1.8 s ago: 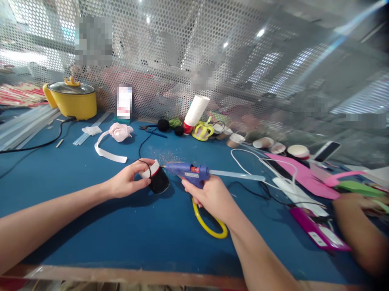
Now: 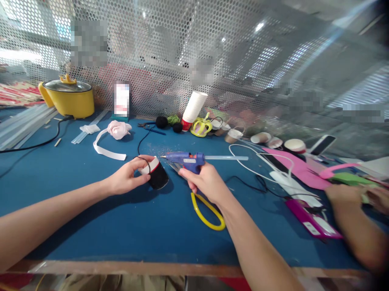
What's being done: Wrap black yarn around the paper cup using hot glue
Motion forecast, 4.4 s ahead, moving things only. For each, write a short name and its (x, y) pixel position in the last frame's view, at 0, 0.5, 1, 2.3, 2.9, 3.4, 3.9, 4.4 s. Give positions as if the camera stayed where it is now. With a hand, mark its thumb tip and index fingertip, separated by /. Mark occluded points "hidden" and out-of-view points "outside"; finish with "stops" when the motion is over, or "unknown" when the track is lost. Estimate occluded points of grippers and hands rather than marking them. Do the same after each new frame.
paper cup wrapped in black yarn: (156, 174) (156, 174) (155, 184) (161, 180) (163, 180) (154, 182) stops
blue hot glue gun: (187, 160) (182, 151) (183, 156) stops
black yarn strand: (139, 147) (136, 146) (136, 147) (157, 148) stops
left hand: (151, 176)/(146, 177) (150, 181)/(150, 183) (150, 184)/(155, 183) (157, 180)/(163, 175) (155, 183)/(164, 173) (158, 184)/(156, 183) (156, 186)/(155, 186) (156, 182)/(156, 185)
right hand: (181, 169)/(184, 173) (182, 151)/(187, 160) (140, 164)/(147, 174) (170, 158)/(171, 162) (172, 160)/(171, 167) (160, 169)/(159, 173) (161, 168)/(160, 169) (159, 171)/(159, 173)

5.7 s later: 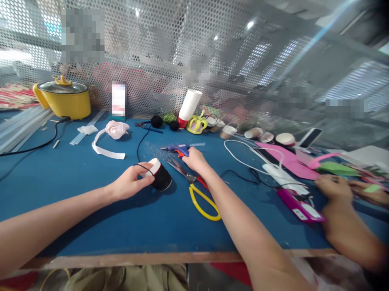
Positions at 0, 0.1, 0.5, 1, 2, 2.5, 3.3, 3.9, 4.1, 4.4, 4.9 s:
blue hot glue gun: (180, 150) (182, 144) (190, 156) (182, 169) (183, 167) (180, 171) (185, 166) (186, 161) stops
left hand: (156, 177)/(157, 180) (155, 175)/(157, 178) (153, 172)/(155, 173) (153, 170)/(154, 172) (153, 171)/(154, 172) (153, 171)/(154, 173) (152, 174)/(151, 177) (152, 174)/(153, 176) stops
right hand: (183, 158)/(183, 152) (184, 154)/(185, 146) (183, 167)/(183, 168) (180, 176)/(179, 177) (181, 175)/(179, 174) (180, 175)/(176, 173) (181, 174)/(184, 180) (182, 170)/(182, 174) (182, 171)/(182, 176) stops

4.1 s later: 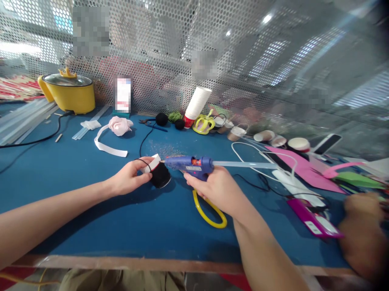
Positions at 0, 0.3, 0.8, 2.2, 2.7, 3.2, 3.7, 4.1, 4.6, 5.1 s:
blue hot glue gun: (193, 165) (194, 164) (194, 165) (186, 174) (192, 165) (194, 165) (194, 164) (192, 166) stops
right hand: (186, 174)/(186, 179) (186, 174)/(188, 178) (186, 174)/(189, 180) (183, 183)/(183, 187) (187, 174)/(190, 182) (187, 173)/(188, 179) (188, 173)/(189, 178) (186, 175)/(188, 181) (185, 179)/(190, 188) (185, 177)/(189, 184)

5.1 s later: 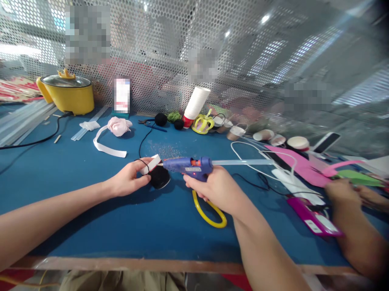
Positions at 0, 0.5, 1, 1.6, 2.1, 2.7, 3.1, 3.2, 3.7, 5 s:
paper cup wrapped in black yarn: (157, 172) (158, 172) (159, 172) (159, 174) (159, 173) (161, 178) (161, 178) (162, 179) (163, 179) (158, 166)
blue hot glue gun: (192, 167) (192, 161) (198, 143) hidden hidden (187, 154) stops
black yarn strand: (140, 147) (140, 147) (140, 146) (137, 148) (142, 146) (153, 150) (153, 150) (153, 150) (153, 149) (151, 142)
left hand: (151, 177)/(156, 175) (151, 178)/(154, 177) (150, 180)/(156, 177) (151, 183)/(164, 174) (151, 180)/(161, 173) (155, 181)/(164, 168) (155, 180)/(164, 169) (156, 181)/(164, 168) (155, 183)/(166, 169) (154, 175)/(156, 168)
right hand: (184, 177)/(188, 184) (185, 171)/(190, 179) (192, 148)/(194, 154) (158, 156)/(163, 157) (157, 151)/(158, 154) (176, 156)/(175, 152) (176, 157)/(174, 152) (174, 157)/(173, 153) (172, 159)/(169, 157) (154, 174)/(157, 158)

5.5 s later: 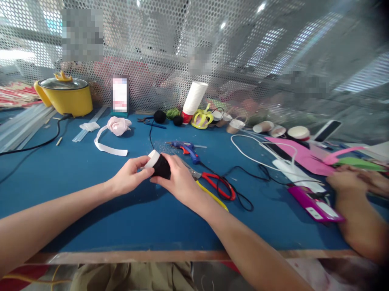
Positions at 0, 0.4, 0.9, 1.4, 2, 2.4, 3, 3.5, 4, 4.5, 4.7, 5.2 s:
paper cup wrapped in black yarn: (159, 165) (160, 165) (162, 173) (163, 175) (161, 169) (157, 166) stops
blue hot glue gun: (187, 150) (187, 150) (187, 150) (185, 147) (185, 146) (195, 148) (184, 165) (183, 166) (178, 170) (183, 166) stops
black yarn strand: (151, 140) (151, 140) (152, 143) (136, 149) (143, 143) stops
left hand: (155, 169)/(157, 169) (154, 170)/(156, 171) (156, 177)/(159, 179) (159, 176)/(159, 178) (156, 172)/(158, 172) (154, 167)/(156, 168) (153, 165)/(155, 167) (153, 166)/(152, 169) (154, 168)/(152, 169) (153, 168)/(152, 170) (153, 168)/(150, 170) (153, 168)/(154, 168)
right hand: (151, 179)/(158, 155) (156, 170)/(160, 157) (156, 150)/(153, 155) (141, 135)/(145, 143) (185, 150)/(188, 145) (186, 158)/(187, 160) (179, 173)/(179, 172) (179, 174)/(179, 175) (178, 177)/(175, 177) (179, 175)/(175, 172) stops

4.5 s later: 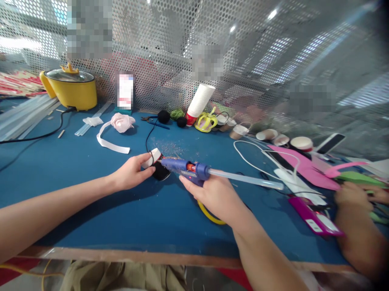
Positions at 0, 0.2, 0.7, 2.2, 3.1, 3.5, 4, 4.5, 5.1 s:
blue hot glue gun: (188, 168) (185, 171) (188, 170) (194, 162) (194, 163) (193, 164) (194, 165) (194, 167) (194, 159)
right hand: (182, 177)/(178, 174) (182, 178)/(178, 178) (183, 177)/(180, 176) (186, 171)/(189, 178) (186, 172)/(190, 178) (186, 173)/(190, 179) (186, 175)/(192, 182) (186, 177)/(192, 184) (186, 169)/(192, 177)

